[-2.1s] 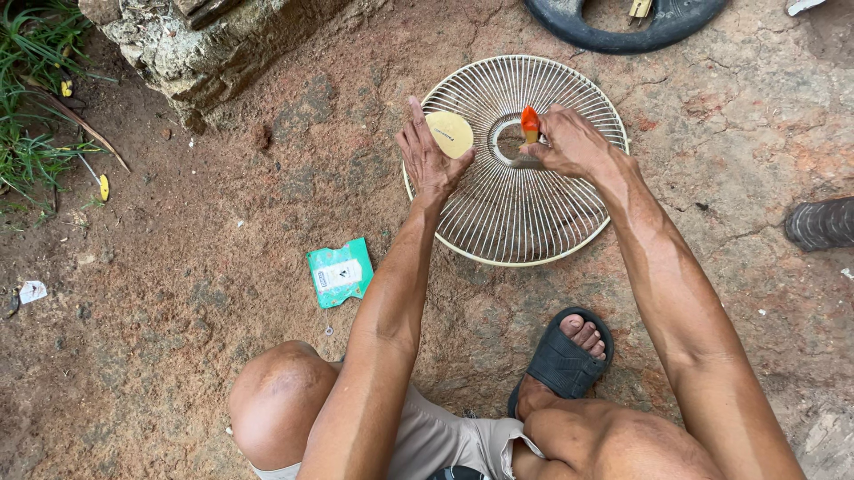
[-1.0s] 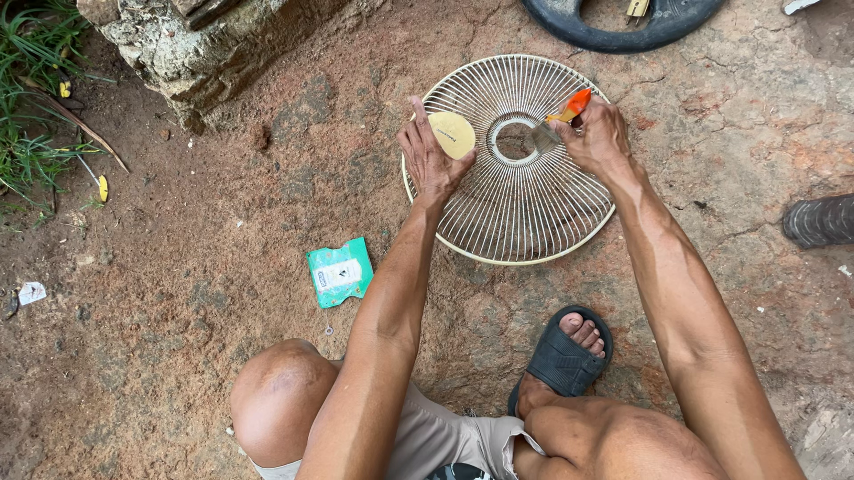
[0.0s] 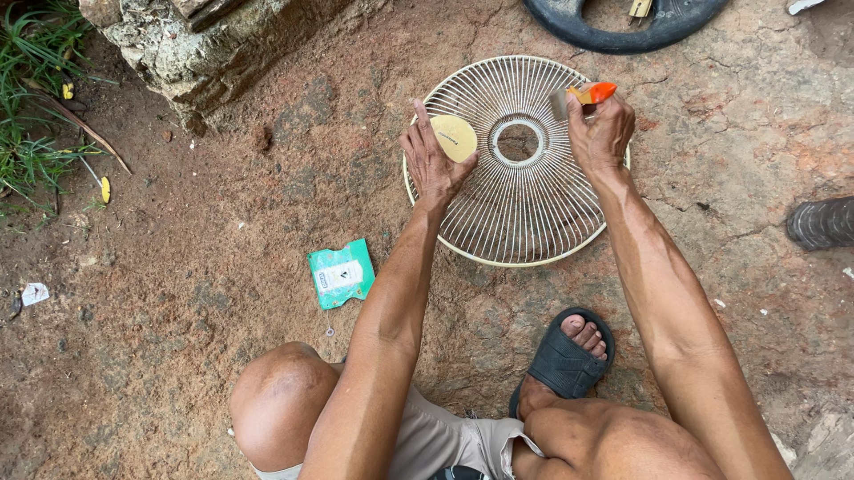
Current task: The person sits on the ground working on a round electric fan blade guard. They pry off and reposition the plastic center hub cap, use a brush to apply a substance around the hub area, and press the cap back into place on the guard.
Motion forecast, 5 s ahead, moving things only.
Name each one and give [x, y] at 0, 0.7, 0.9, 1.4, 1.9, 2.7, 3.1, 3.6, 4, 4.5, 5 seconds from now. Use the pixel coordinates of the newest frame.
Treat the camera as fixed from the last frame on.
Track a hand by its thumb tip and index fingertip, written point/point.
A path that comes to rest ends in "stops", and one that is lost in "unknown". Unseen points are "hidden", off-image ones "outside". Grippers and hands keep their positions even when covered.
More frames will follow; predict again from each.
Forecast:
round cream plastic hub cap: [454, 137] [452, 138] [452, 138] [455, 139] [452, 137] [476, 129] [491, 118] [497, 122] [499, 113] [501, 123] [509, 127]
paintbrush with orange-tipped handle: [582, 96] [543, 106] [549, 102] [538, 110] [549, 111] [610, 102] [614, 110] [621, 137] [609, 149] stops
left hand: [476, 160]/[415, 105] [475, 161]/[413, 105] [474, 161]/[413, 105] [476, 160]/[415, 105] [475, 160]/[413, 104] [502, 149]/[438, 94] [506, 129]/[473, 104] [514, 131]/[478, 109] [505, 123]/[491, 116] [483, 113]/[495, 122] [493, 116]/[504, 127]
right hand: [563, 89]/[573, 92] [528, 97]/[536, 106] [534, 91]/[544, 101] [526, 102]/[532, 101] [532, 106]/[543, 115] [592, 89]/[601, 93] [600, 98]/[604, 104] [647, 118]/[621, 121] [622, 156]/[604, 163] [571, 153]/[566, 152] [532, 110]/[540, 90]

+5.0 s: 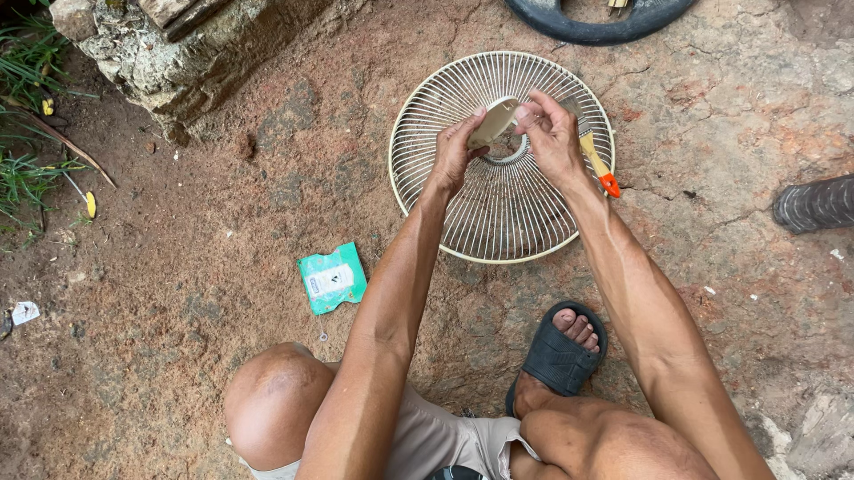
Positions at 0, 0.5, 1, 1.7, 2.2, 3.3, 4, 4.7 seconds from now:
left hand: [477, 113]/[489, 124] [503, 131]/[495, 117] [499, 127]/[491, 115] [472, 126]/[474, 124] [474, 128]/[476, 123] [467, 137]/[476, 119] [468, 145]/[478, 130] [471, 153]/[478, 139]

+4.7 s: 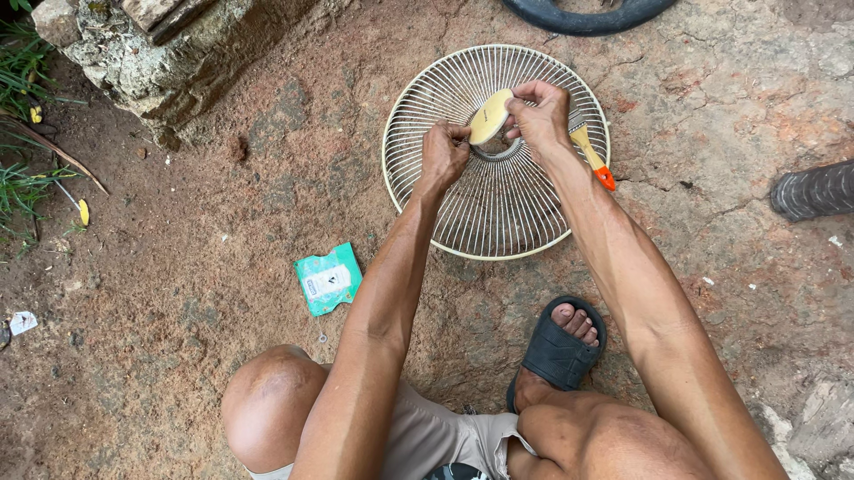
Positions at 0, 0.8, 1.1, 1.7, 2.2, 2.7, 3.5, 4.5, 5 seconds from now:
left hand: [465, 148]/[472, 135] [477, 155]/[474, 138] [475, 156]/[473, 139] [476, 157]/[470, 142] [476, 157]/[468, 144] [481, 155]/[467, 135] [482, 160]/[467, 136] [487, 162]/[468, 137] [492, 167]/[466, 130]
right hand: [504, 95]/[504, 85] [519, 117]/[518, 112] [517, 117]/[517, 112] [513, 121]/[517, 111] [510, 123]/[515, 111] stops

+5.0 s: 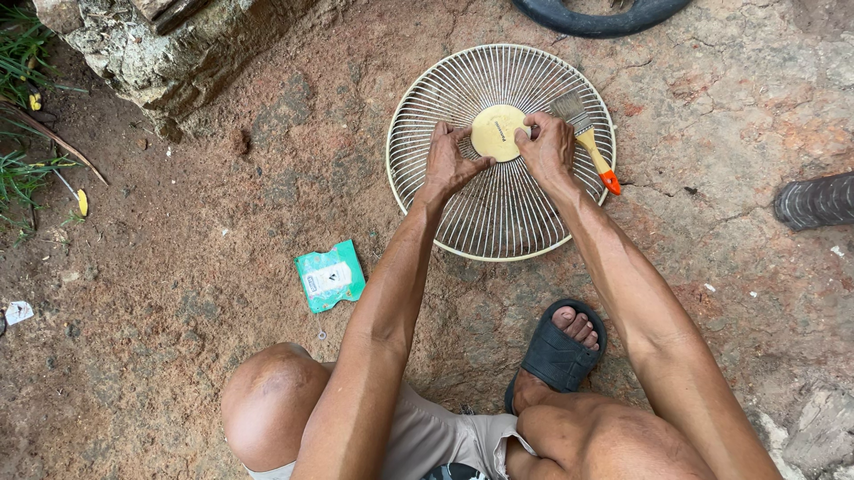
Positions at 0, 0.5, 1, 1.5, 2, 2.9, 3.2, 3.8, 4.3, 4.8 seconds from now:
right hand: [512, 126]/[520, 115] [511, 128]/[519, 111] [506, 132]/[516, 114] [497, 158]/[515, 134] [494, 169]/[513, 136] [494, 170]/[511, 133] [493, 171]/[512, 124] [494, 171]/[509, 129] [493, 170]/[509, 127] [490, 170]/[508, 119]

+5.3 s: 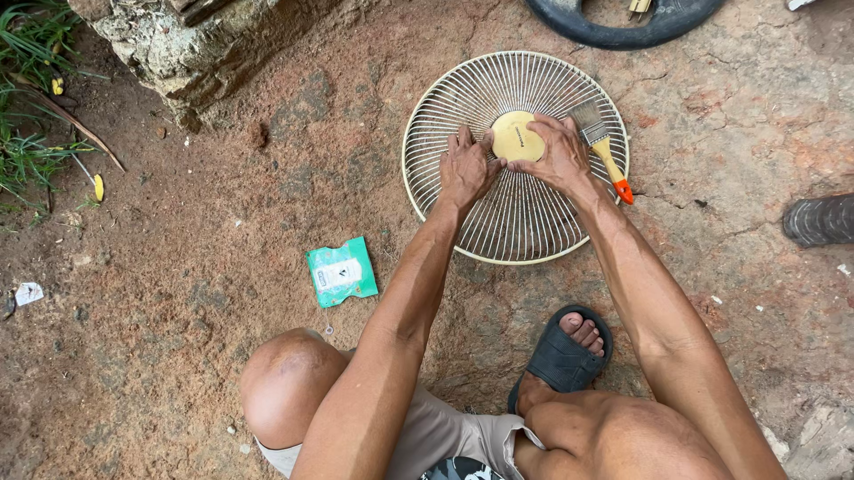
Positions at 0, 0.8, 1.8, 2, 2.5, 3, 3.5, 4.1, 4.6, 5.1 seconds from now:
left hand: [508, 164]/[491, 141] [498, 170]/[488, 136] [495, 161]/[490, 136] [498, 157]/[491, 134] [524, 173]/[497, 110] [523, 177]/[503, 101] [523, 173]/[503, 101] [526, 175]/[507, 101] [529, 175]/[504, 100] [530, 164]/[504, 117]
right hand: [498, 173]/[524, 120] [501, 175]/[522, 121] [503, 174]/[527, 130] [505, 173]/[529, 126] [522, 175]/[539, 118] [547, 171]/[567, 135] [549, 180]/[566, 150] [545, 182]/[562, 158] [533, 177]/[546, 148] [531, 174]/[545, 141]

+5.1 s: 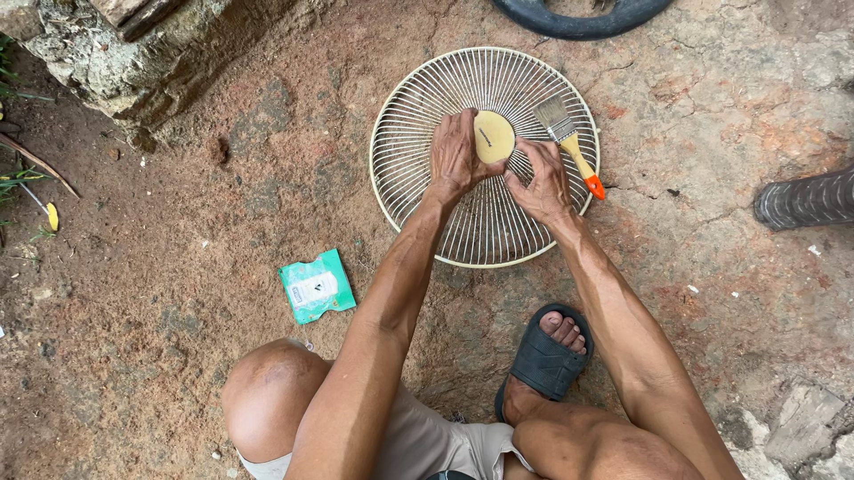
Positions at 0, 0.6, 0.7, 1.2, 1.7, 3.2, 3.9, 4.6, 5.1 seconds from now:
round cream plastic hub cap: [491, 136] [492, 114] [488, 118] [489, 128] [486, 127] [459, 112] [453, 111] [467, 109] [469, 115]
left hand: [503, 162]/[473, 115] [495, 123]/[481, 116] [480, 109]/[484, 112] [464, 106]/[490, 122] [456, 100]/[492, 123] [445, 101]/[456, 109] [437, 101]/[448, 104] [462, 113]/[463, 89] [465, 122]/[469, 89]
right hand: [504, 172]/[515, 138] [509, 160]/[520, 129] [509, 154]/[518, 125] [513, 134]/[517, 113] [504, 133]/[508, 115] [512, 150]/[521, 124] [502, 161]/[512, 136] stops

